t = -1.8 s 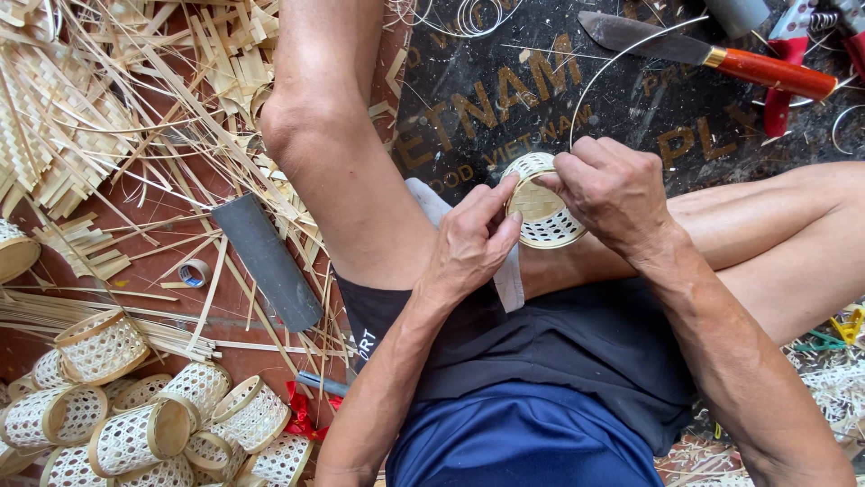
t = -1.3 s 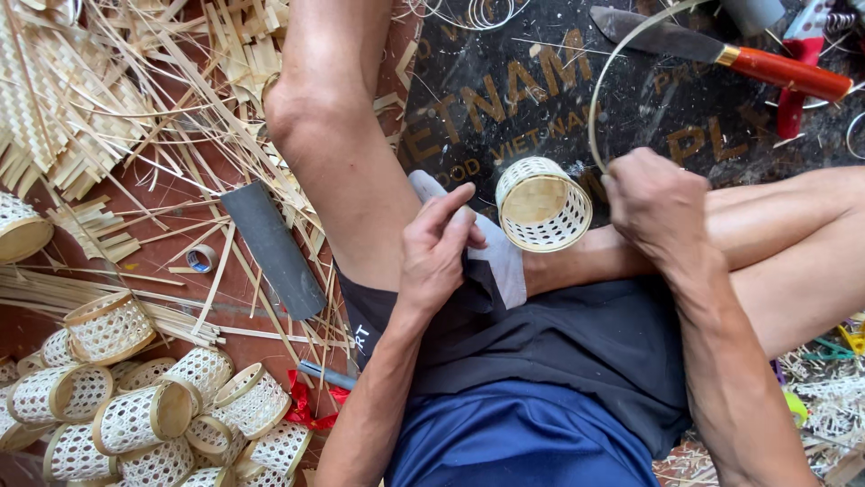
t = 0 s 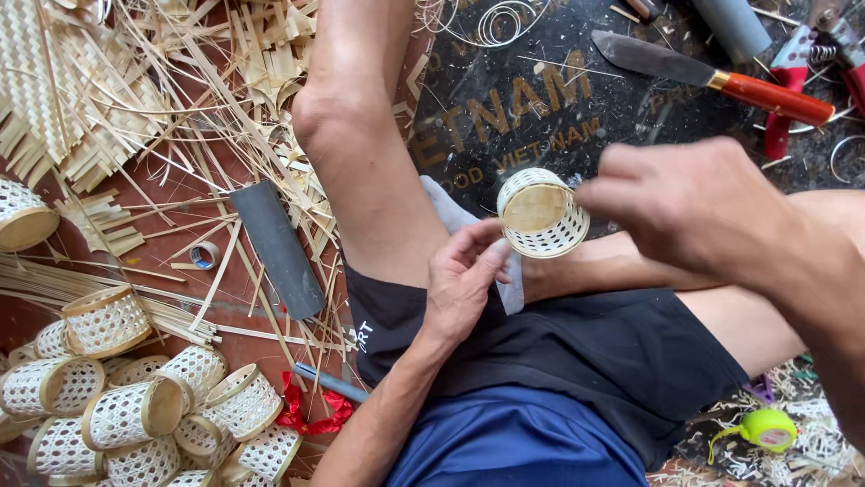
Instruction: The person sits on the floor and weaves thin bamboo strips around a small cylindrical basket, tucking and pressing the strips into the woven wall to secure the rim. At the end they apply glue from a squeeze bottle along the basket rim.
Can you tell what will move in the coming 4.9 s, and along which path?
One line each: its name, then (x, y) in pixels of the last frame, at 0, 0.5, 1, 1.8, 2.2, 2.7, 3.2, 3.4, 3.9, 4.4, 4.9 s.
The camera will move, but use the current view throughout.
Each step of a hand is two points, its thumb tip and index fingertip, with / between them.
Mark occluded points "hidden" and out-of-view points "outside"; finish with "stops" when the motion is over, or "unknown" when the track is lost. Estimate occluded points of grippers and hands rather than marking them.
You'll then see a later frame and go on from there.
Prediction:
small woven bamboo basket: (543, 214) (542, 218) (548, 222) (550, 230) (549, 231) (543, 234) (540, 237) (540, 239) (549, 242) (553, 246) (539, 240)
thin bamboo strip: (601, 209) (510, 213) (517, 214) (623, 305) (611, 311) (577, 312) (622, 311) (583, 314) (597, 319) (593, 325) (540, 204)
left hand: (509, 251)/(512, 227) (515, 241)/(508, 209) (512, 229)/(513, 217) (527, 217)/(525, 214) (537, 212)/(528, 202) (536, 210)/(530, 202) (527, 213)/(525, 204) (528, 218)/(524, 210) (530, 229)/(531, 224) (552, 212)/(553, 204) (532, 216)/(535, 197)
right hand: (605, 225)/(584, 202) (517, 196)/(522, 186) (522, 197)/(538, 187) (575, 203)/(574, 197) (563, 199)/(564, 199) (568, 201)/(566, 199) (559, 204)/(554, 196) (554, 199)/(556, 198) (562, 211)/(561, 199) (585, 226)/(587, 223) (548, 209)/(554, 204)

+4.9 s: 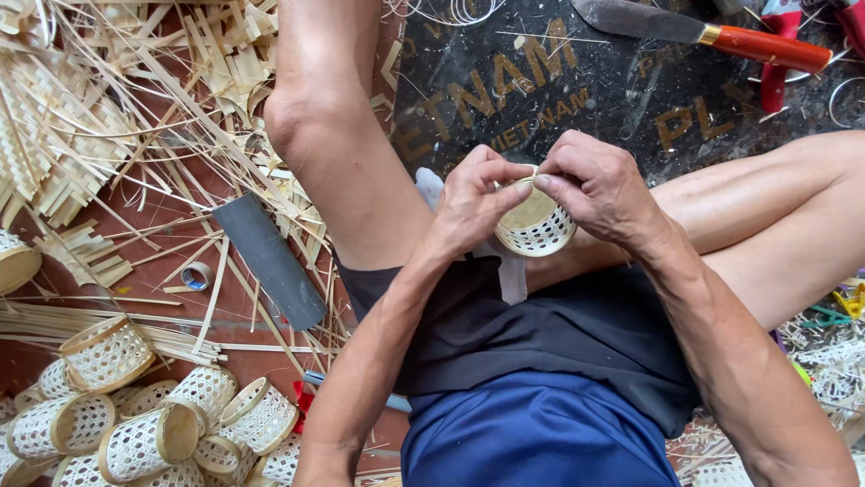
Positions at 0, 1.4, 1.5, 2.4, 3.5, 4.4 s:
small woven bamboo basket: (535, 215) (552, 219) (551, 219) (561, 217) (558, 216) (555, 213)
thin bamboo strip: (532, 177) (564, 192) (562, 192) (582, 182) (552, 191) (558, 189)
left hand: (526, 191)/(527, 170) (530, 205)/(531, 187) (538, 200)/(542, 184) (542, 198)/(540, 185) (533, 210)/(539, 193) (534, 209)/(537, 196)
right hand: (542, 182)/(547, 176) (583, 200)/(582, 197) (583, 201)/(583, 199) (615, 178)/(609, 177) (582, 184)/(579, 171) (581, 195)/(584, 188)

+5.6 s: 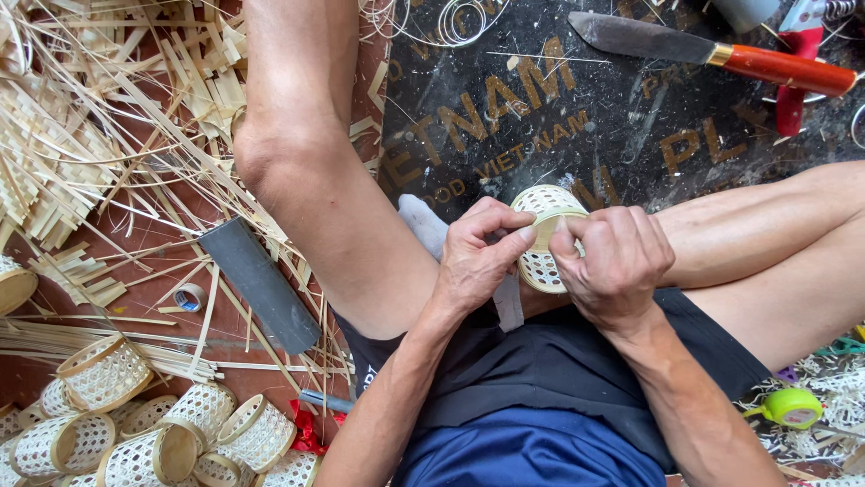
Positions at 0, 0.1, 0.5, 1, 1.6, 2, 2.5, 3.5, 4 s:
thin bamboo strip: (551, 215) (552, 214) (582, 198) hidden hidden hidden hidden hidden hidden
left hand: (533, 233)/(535, 223) (533, 231)/(536, 217) (527, 238)/(555, 213) (525, 236)/(551, 210) (527, 234)/(551, 211) (525, 226)/(541, 205) (532, 216)/(530, 206) (535, 224)/(559, 205) (527, 227)/(571, 206)
right hand: (561, 216)/(575, 225) (560, 217)/(572, 221) (593, 189)/(594, 181) (651, 186)/(676, 133) (556, 214)/(558, 213) (554, 203)/(560, 201) (555, 208)/(554, 197) (589, 221)/(584, 210) (567, 275)/(598, 219)

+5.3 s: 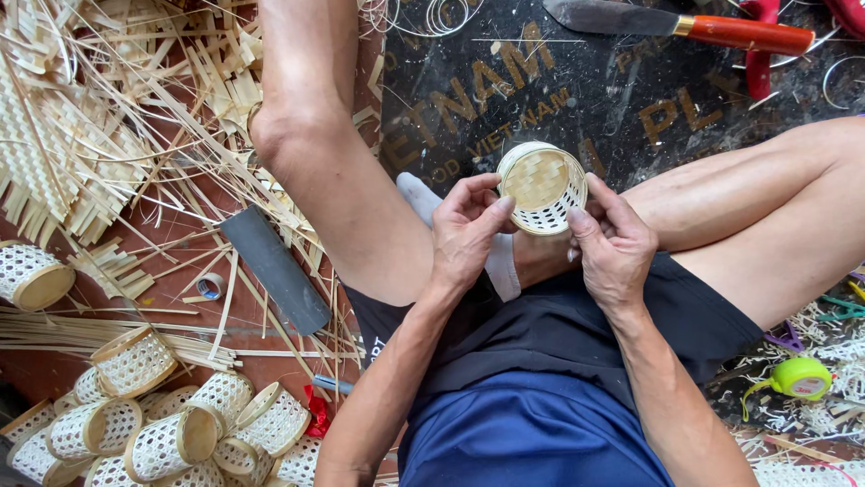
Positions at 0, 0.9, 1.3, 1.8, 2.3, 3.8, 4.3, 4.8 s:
small woven bamboo basket: (542, 189) (530, 198) (548, 204) (549, 200) (551, 198) (554, 229) (564, 317) (589, 374)
red-handled pruning shears: (792, 22) (792, 22) (792, 22) (792, 22) (792, 22) outside (708, 286) (690, 320)
left hand: (509, 200)/(504, 177) (498, 192)/(499, 161) (530, 188)/(531, 167) (536, 180)/(538, 161) (540, 177)/(543, 161) (502, 186)/(512, 158) (523, 253)/(549, 237) (553, 294)/(579, 282)
right hand: (570, 211)/(585, 176) (549, 243)/(560, 220) (588, 186)/(591, 177) (595, 176)/(586, 154) (604, 159)/(572, 142) (670, 32)/outside (734, 284)/(710, 201) (715, 307)/(694, 243)

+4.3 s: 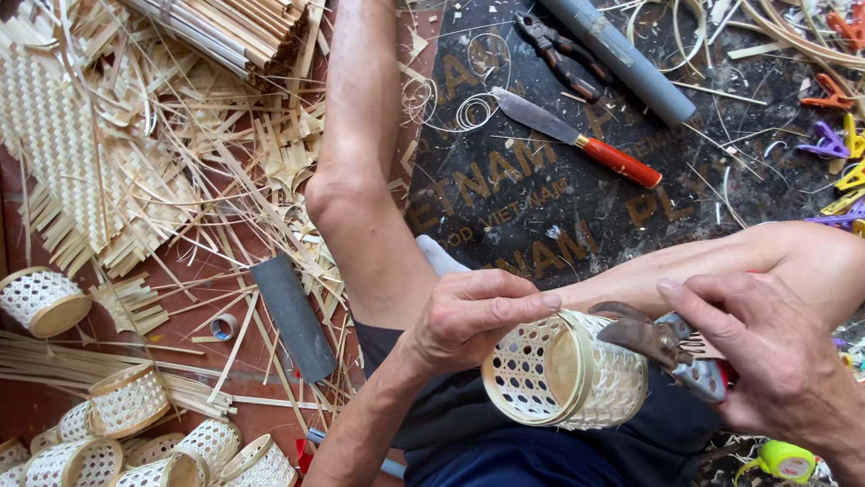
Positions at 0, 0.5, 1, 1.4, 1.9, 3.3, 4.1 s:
small woven bamboo basket: (565, 371) (586, 420) (545, 260) (544, 252) (536, 295) (549, 272) (555, 262)
red-handled pruning shears: (683, 354) (670, 383) (732, 121) (704, 131) (722, 156) stops
left hand: (530, 315)/(553, 301) (555, 350)/(578, 339) (506, 240)/(524, 212) (518, 245)/(534, 217) (502, 272)/(523, 252) (526, 305)/(513, 266) (535, 290)/(532, 268)
right hand: (707, 358)/(680, 284) (692, 376)/(669, 317) (688, 144)/(756, 88) (659, 149)/(696, 107) (538, 261)/(558, 263) (587, 291)/(588, 280) (587, 275)/(595, 243)

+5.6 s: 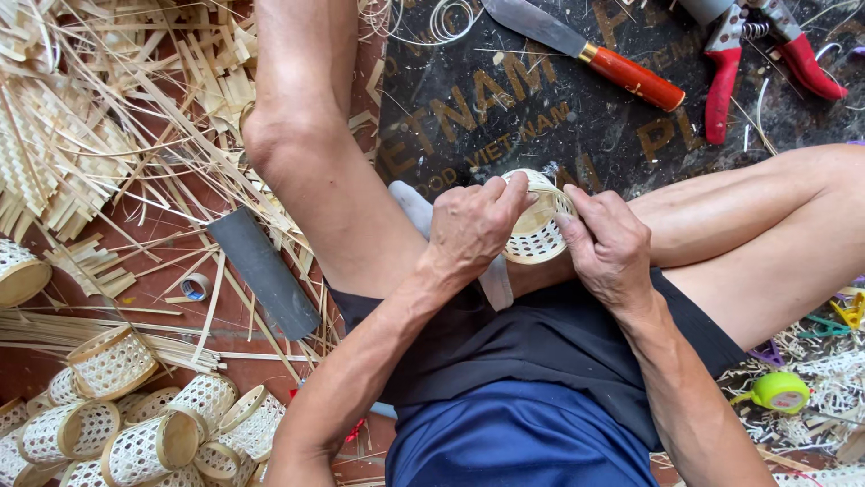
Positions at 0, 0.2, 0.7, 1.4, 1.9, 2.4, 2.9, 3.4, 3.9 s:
small woven bamboo basket: (532, 218) (531, 223) (532, 221) (533, 209) (536, 209) (534, 207) (537, 216) (538, 236) (533, 224)
left hand: (533, 196)/(513, 193) (532, 199)/(510, 202) (515, 199)/(510, 197) (512, 239)/(495, 204) (504, 239)/(493, 195) (501, 230)/(496, 198) (512, 213)/(507, 197) (531, 286)/(523, 265) (518, 228)/(509, 215)
right hand: (560, 212)/(568, 187) (560, 216)/(564, 194) (559, 217)/(565, 195) (557, 232)/(575, 213) (572, 227)/(578, 210) (565, 205)/(573, 197) (567, 202)/(567, 194) (574, 285)/(586, 266) (564, 242)/(573, 224)

